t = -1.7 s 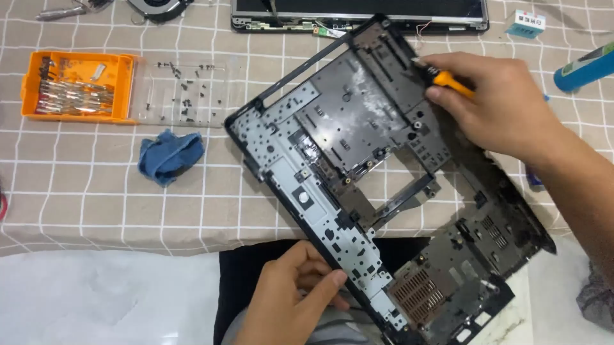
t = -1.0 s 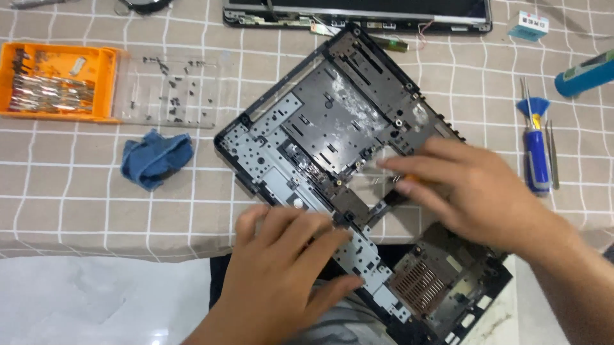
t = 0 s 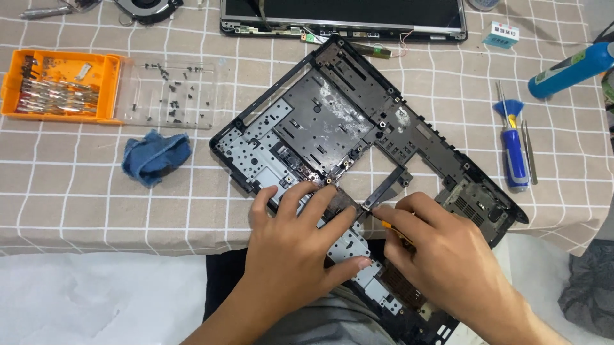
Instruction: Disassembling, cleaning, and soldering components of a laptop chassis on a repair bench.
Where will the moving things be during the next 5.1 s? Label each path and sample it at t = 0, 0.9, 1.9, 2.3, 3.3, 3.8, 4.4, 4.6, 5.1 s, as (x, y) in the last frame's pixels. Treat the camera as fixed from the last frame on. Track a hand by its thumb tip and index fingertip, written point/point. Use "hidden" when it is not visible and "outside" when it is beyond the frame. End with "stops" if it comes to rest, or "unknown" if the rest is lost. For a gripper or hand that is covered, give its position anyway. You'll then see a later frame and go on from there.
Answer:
black laptop bottom chassis: (363, 192) (361, 191) (363, 191) (370, 194) (379, 183) stops
orange and black screwdriver: (391, 227) (385, 228) (386, 224) (406, 209) (468, 202) outside (548, 126) (459, 146) (403, 153)
blue spray bottle: (574, 70) (574, 70) (574, 70) (574, 70) (574, 70) (572, 70) (460, 159) (410, 180) (394, 180)
left hand: (371, 256)/(349, 216) (367, 257)/(353, 216) (369, 258)/(352, 217) (353, 214)/(342, 211) (465, 155)/(468, 173) (407, 145)/(410, 162) (348, 111)/(414, 110) (325, 121)/(384, 108) (153, 184)/(144, 165)
right hand: (391, 233)/(379, 210) (385, 233)/(372, 210) (379, 228)/(366, 202) (417, 214)/(396, 195) (482, 200)/(460, 185) outside (505, 129)/(508, 67) (415, 153)/(408, 96) (356, 156)/(354, 110)

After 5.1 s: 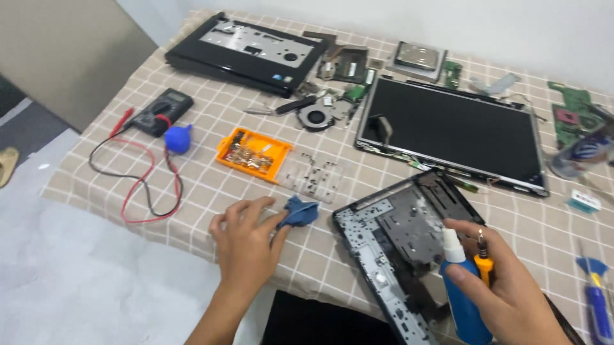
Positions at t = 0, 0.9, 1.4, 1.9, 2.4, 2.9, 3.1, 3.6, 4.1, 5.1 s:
black laptop bottom chassis: (432, 273) (432, 273) (432, 273) (432, 273) (432, 273) (432, 273) (432, 273) (432, 273) (432, 273) (451, 302)
orange and black screwdriver: (485, 265) (498, 281) (505, 292) (503, 288) (497, 287) (493, 287) (498, 288) outside outside (499, 306)
blue cleaning cloth: (298, 212) (434, 245) (452, 255) (447, 251) (443, 251) (442, 251) (442, 251) (431, 248) (429, 244) (441, 291)
blue spray bottle: (464, 295) (469, 310) (478, 310) (475, 307) (471, 306) (469, 307) (472, 308) (571, 254) (579, 263) (579, 263)
left hand: (287, 228)/(286, 214) (434, 253)/(434, 236) (451, 257)/(457, 247) (445, 251)/(453, 244) (441, 252)/(448, 242) (441, 252)/(447, 242) (440, 253)/(444, 243) (424, 250)/(431, 237) (438, 254)/(431, 233) (411, 280)/(420, 292)
right hand: (446, 255)/(446, 223) (449, 278)/(448, 236) (460, 291)/(466, 250) (459, 289)/(469, 252) (452, 287)/(459, 248) (449, 290)/(457, 250) (453, 288)/(462, 250) (572, 241)/outside (582, 251)/outside (478, 302)/(476, 285)

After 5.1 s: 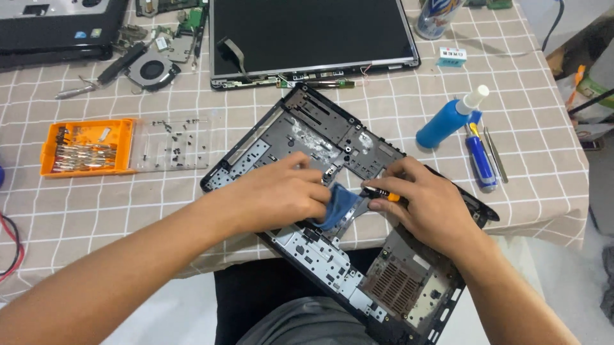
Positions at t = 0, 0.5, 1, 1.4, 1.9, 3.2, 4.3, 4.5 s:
left hand: (306, 210)/(316, 218) (312, 207)/(319, 212) (312, 204)/(322, 211) (312, 208)/(322, 213) (315, 208)/(325, 213) (312, 209)/(324, 218) (325, 211)/(331, 214) (318, 218)/(323, 222)

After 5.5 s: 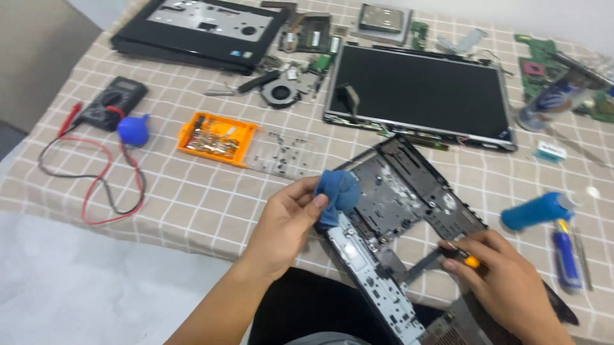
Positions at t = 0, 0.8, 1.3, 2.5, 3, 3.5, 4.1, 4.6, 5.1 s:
black laptop bottom chassis: (430, 251) (418, 250) (416, 240) (415, 243) (415, 243) (416, 242) (416, 241) (420, 234) (430, 225)
orange and black screwdriver: (468, 260) (446, 271) (423, 279) (432, 283) (429, 284) (426, 278) (425, 278) (459, 278) (444, 267)
blue cleaning cloth: (337, 195) (225, 189) stops
left hand: (326, 197)/(335, 180) (381, 284)/(375, 236) (405, 286)/(392, 250) (398, 331)/(392, 247) (394, 325)/(391, 248) (394, 330)/(392, 251) (396, 330)/(392, 249) (399, 260)/(397, 234) (437, 213)/(435, 217)
right hand: (447, 265)/(445, 247) (436, 277)/(425, 257) (428, 289)/(420, 273) (425, 283)/(417, 268) (425, 286)/(416, 271) (421, 279)/(412, 263) (420, 278)/(412, 262) (456, 281)/(450, 266) (454, 266)/(433, 255)

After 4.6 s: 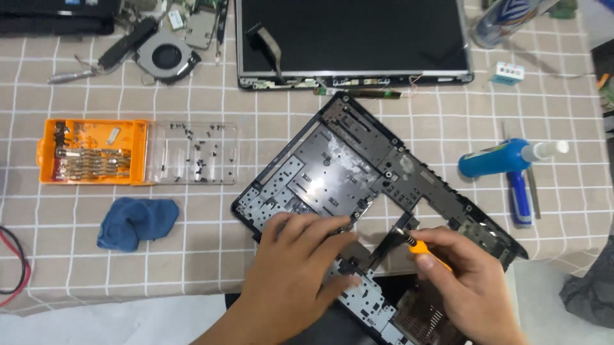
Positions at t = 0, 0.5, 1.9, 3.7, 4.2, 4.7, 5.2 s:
black laptop bottom chassis: (379, 232) (389, 236) (389, 236) (405, 248) (400, 233) (414, 217) (394, 201)
orange and black screwdriver: (422, 250) (407, 256) (578, 168) hidden (519, 303) (595, 207) (530, 156)
blue spray bottle: (504, 158) (504, 158) (501, 156) (556, 114) stops
left hand: (360, 277)/(354, 236) (395, 235)/(393, 236) (178, 190)/(193, 189) (373, 203)/(403, 153) (395, 206)/(426, 151) (389, 170)/(394, 108) (362, 164)/(350, 114)
right hand: (419, 255)/(412, 237) (417, 257)/(394, 242) (511, 162)/(558, 135) outside/(595, 179) (473, 287)/(493, 308) (531, 208)/(549, 221) (490, 170)/(520, 180)

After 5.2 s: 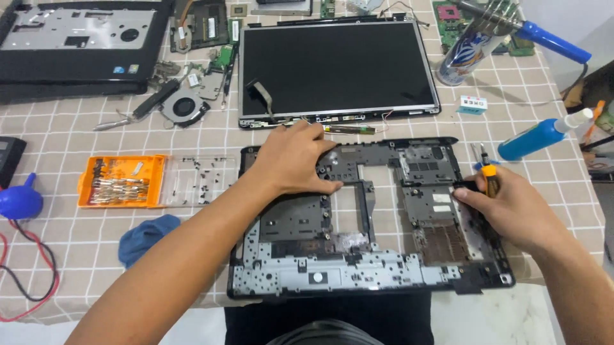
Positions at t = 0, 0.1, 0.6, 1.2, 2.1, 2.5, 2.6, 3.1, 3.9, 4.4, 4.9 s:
black laptop bottom chassis: (365, 216) (368, 207) (364, 201) (357, 211) (351, 201) (350, 201) (349, 201) (351, 201) (351, 202) (352, 200) (347, 199)
orange and black screwdriver: (489, 173) (489, 165) (487, 172) (439, 205) (351, 174) (349, 181) (347, 180) (347, 184) (348, 185) (348, 185) (370, 174)
left hand: (341, 187)/(331, 146) (342, 179)/(333, 138) (349, 196)/(344, 151) (356, 280)/(349, 247) (334, 281)/(316, 227) (335, 283)/(319, 230) (334, 284)/(319, 231) (333, 282)/(318, 231) (330, 283)/(318, 232) (330, 283)/(318, 231) (314, 232)/(312, 209)
right hand: (458, 189)/(484, 195) (458, 182)/(483, 188) (474, 181)/(467, 170) (432, 209)/(438, 196) (352, 169)/(356, 145) (351, 177)/(350, 157) (348, 179)/(347, 158) (350, 181)/(347, 161) (348, 184)/(349, 165) (349, 184)/(349, 164) (373, 174)/(378, 155)

